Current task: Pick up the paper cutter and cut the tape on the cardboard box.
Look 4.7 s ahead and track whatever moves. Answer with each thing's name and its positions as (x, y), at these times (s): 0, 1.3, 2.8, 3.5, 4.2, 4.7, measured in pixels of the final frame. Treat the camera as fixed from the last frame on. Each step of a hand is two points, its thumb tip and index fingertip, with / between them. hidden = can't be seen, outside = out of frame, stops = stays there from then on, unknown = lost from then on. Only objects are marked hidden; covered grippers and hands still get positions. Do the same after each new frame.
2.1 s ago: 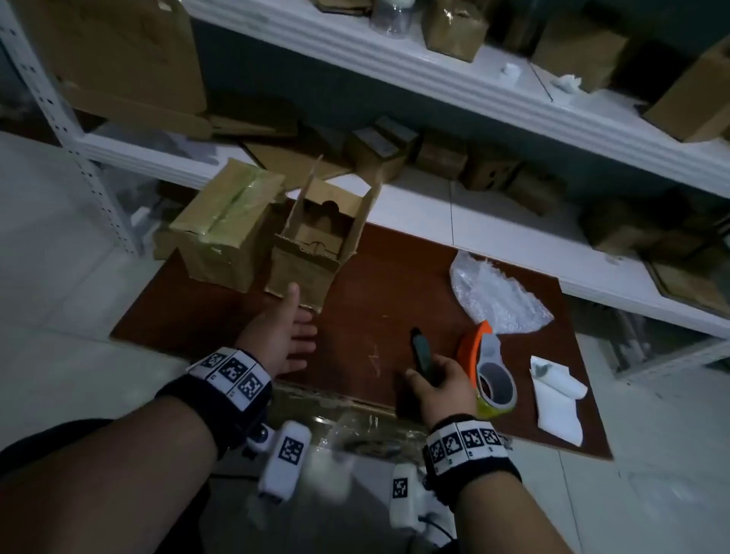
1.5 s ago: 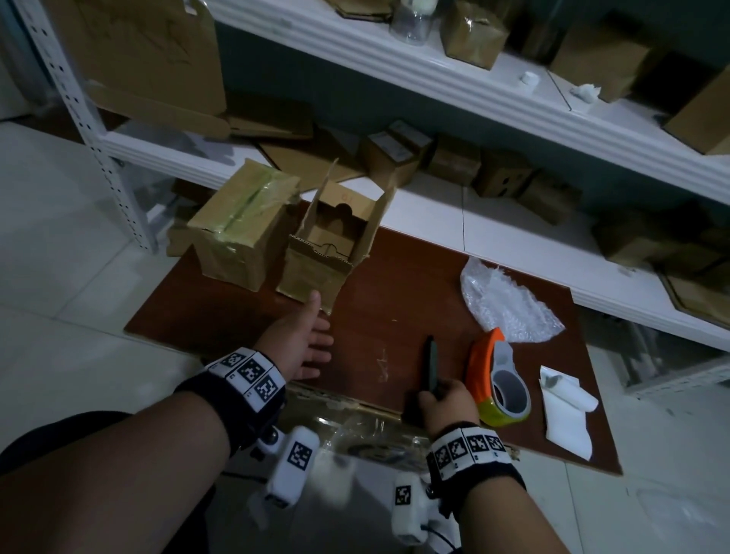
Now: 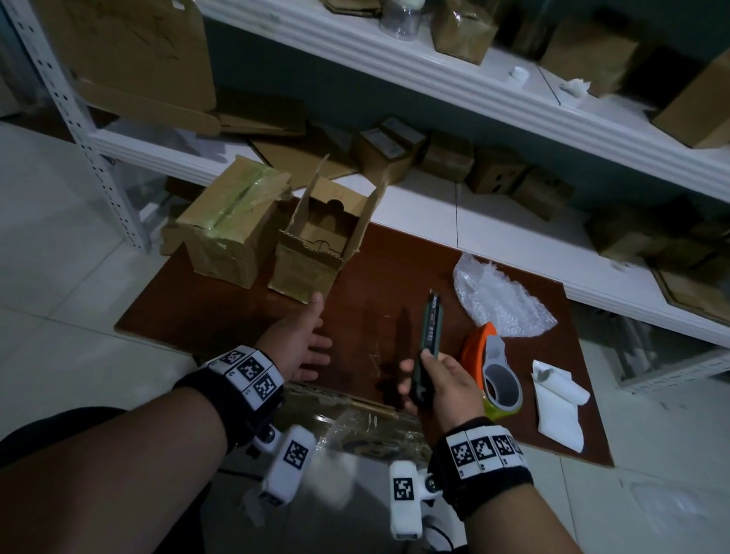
dark paper cutter: (429, 346) (406, 306) (453, 316) (495, 359) (446, 320) (346, 308)
taped cardboard box: (234, 222) (234, 222) (212, 167) (392, 361) (360, 344) (335, 342)
left hand: (318, 290)/(324, 319) (279, 217)/(275, 237) (235, 223)/(129, 144) (340, 392)/(381, 323) (324, 326)/(312, 301) (321, 322)/(316, 310)
right hand: (423, 351)/(415, 362) (399, 312)/(382, 311) (444, 320)/(427, 318) (492, 358)/(470, 356) (444, 335)/(438, 348) (344, 316)/(355, 308)

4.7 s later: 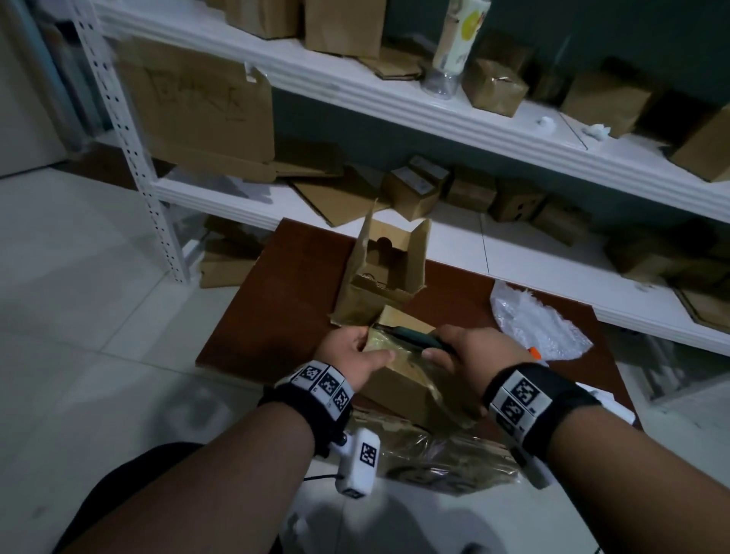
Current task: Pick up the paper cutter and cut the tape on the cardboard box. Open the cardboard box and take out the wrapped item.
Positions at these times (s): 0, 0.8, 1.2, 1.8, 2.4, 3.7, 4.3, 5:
dark paper cutter: (422, 340) (449, 350) (484, 367) (522, 383) (561, 386) (483, 395) (483, 420) (483, 420)
taped cardboard box: (411, 371) (420, 374) (425, 376) (436, 375) (432, 373) (426, 360) (423, 363) (417, 362)
left hand: (398, 354)/(387, 342) (394, 354)/(374, 336) (399, 350)/(394, 301) (432, 372)/(410, 327) (429, 371)/(403, 326) (425, 383)/(407, 344) (429, 383)/(407, 343) (425, 377)/(398, 337)
right hand: (424, 349)/(427, 340) (450, 358)/(460, 352) (488, 375)/(495, 365) (531, 388)/(536, 377) (573, 392)/(562, 374) (475, 405)/(484, 392) (442, 390)/(456, 354) (444, 396)/(449, 362)

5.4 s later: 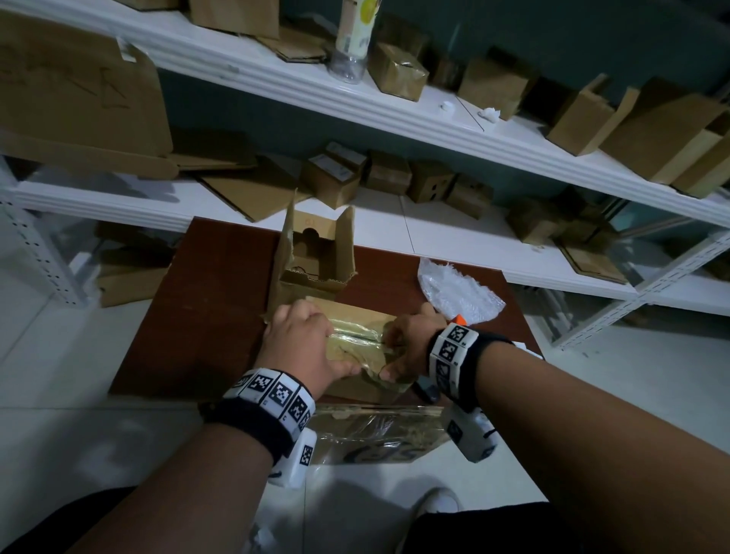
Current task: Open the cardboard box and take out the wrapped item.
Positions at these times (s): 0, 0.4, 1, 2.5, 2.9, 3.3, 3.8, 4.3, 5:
taped cardboard box: (355, 348) (354, 348) (355, 349) (354, 359) (357, 364) (348, 365) (345, 364) (357, 366) (343, 374)
left hand: (364, 364)/(334, 331) (363, 364)/(341, 318) (354, 372)/(341, 320) (291, 347)/(313, 343) (353, 363)/(317, 356) (336, 387)/(302, 309) (325, 341)/(304, 333) stops
right hand: (382, 378)/(390, 346) (382, 380)/(396, 347) (379, 381)/(377, 355) (372, 335)/(385, 338) (361, 375)/(382, 342) (368, 367)/(378, 336) (374, 363)/(391, 334) (394, 333)/(415, 348) (349, 326)/(344, 286)

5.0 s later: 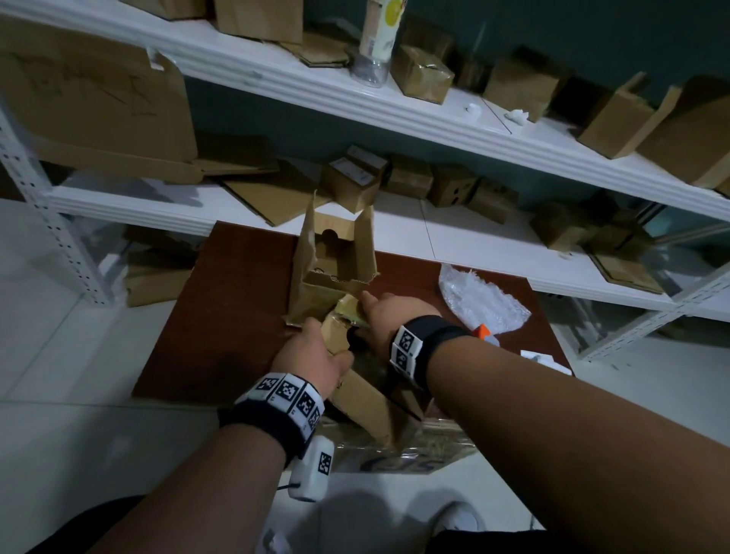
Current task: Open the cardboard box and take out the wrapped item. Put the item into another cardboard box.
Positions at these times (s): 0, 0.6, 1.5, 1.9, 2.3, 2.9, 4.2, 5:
taped cardboard box: (363, 386) (377, 378) (363, 384) (375, 382) (385, 372) (381, 376) (365, 382) (370, 382)
plastic-wrapped round white item: (370, 372) (370, 372) (360, 375) (374, 364) (429, 283) (442, 321) (431, 325) (431, 325)
left hand: (347, 352)/(327, 341) (343, 355)/(331, 338) (343, 357)/(325, 342) (339, 356)/(320, 342) (339, 355)/(322, 343) (341, 358)/(322, 343) (331, 337)/(322, 320) (325, 344)/(330, 312)
right hand: (369, 336)/(365, 294) (399, 321)/(418, 318) (369, 376)/(377, 355) (399, 348)/(405, 343) (465, 279)/(474, 284) (470, 300)/(485, 300) (395, 388)/(390, 347) (410, 346)/(451, 360)

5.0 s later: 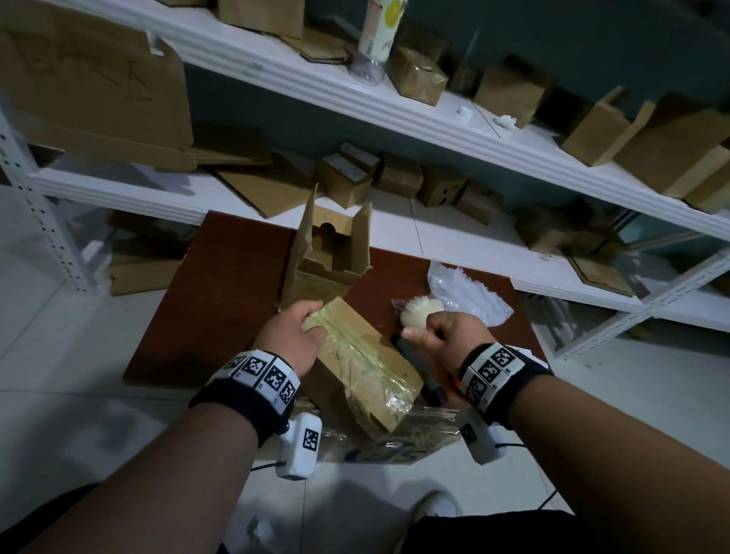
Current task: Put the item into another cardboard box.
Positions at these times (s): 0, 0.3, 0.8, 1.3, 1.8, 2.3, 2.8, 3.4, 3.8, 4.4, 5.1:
taped cardboard box: (359, 369) (359, 370) (347, 363) (292, 345) (204, 299) (212, 270) (226, 231) (235, 233) stops
plastic-wrapped round white item: (420, 312) (420, 312) (423, 313) (423, 313) (423, 313) (423, 313) (423, 313) (423, 313) (423, 313) (434, 313) (444, 309)
left hand: (319, 330)/(324, 300) (317, 329)/(321, 300) (314, 328)/(312, 299) (254, 300)/(248, 286) (143, 286)/(110, 286) (195, 276)/(171, 292) (236, 253)/(232, 259) (324, 279)/(323, 289) (434, 301)/(426, 306) (447, 355)/(437, 347) (449, 319)/(449, 304)
right hand: (401, 332)/(439, 346) (408, 319)/(418, 339) (374, 422)/(386, 320) (339, 386)/(325, 291) (313, 296)/(324, 248) (333, 301)/(335, 266) (348, 296)/(345, 265) (449, 322)/(453, 309) (463, 334)/(465, 325) (497, 322)/(481, 327) (467, 309)/(463, 308)

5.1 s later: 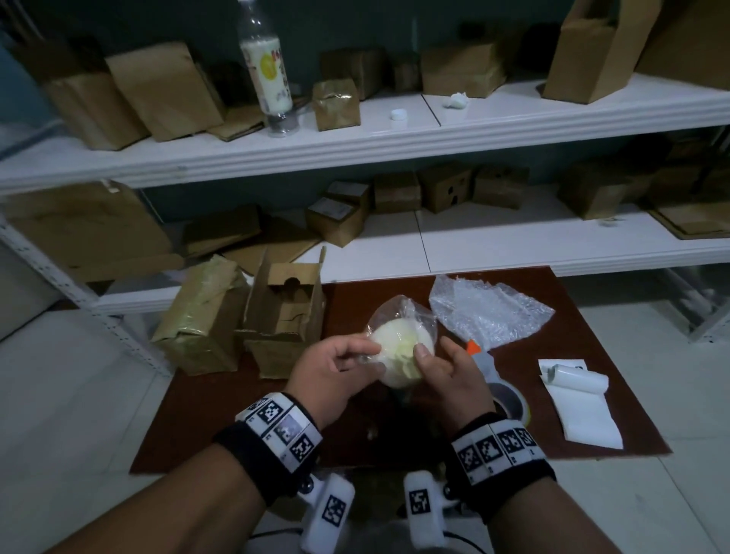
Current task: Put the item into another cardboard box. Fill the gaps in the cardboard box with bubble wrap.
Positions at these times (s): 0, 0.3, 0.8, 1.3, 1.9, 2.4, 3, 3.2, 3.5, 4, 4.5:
plain cardboard box with notched flaps: (282, 315) (282, 315) (300, 319) (323, 360) (330, 353) (333, 359) (332, 357) (333, 357) (329, 356) (326, 358) (316, 340)
plastic-wrapped round white item: (400, 348) (401, 365) (421, 354) (390, 337) (328, 370) (326, 368) (326, 368) (326, 368) (326, 368) (326, 368) hidden
left hand: (381, 368)/(379, 349) (372, 375)/(363, 359) (302, 349)/(303, 335) (285, 421)/(299, 404) (292, 420)/(302, 401) (296, 394)/(261, 332) (318, 409)/(313, 374) (311, 403)/(311, 367) (302, 403)/(303, 374) (285, 357)/(255, 342) (380, 359)/(343, 363)
right hand: (411, 347)/(436, 337) (415, 355)/(414, 345) (445, 345)/(441, 344) (406, 351)/(441, 308) (333, 381)/(348, 342) (378, 354)/(399, 331) (371, 370)/(386, 358) (371, 370)/(384, 361) (360, 379)/(370, 365) (370, 367)/(366, 369) (404, 362)/(412, 341)

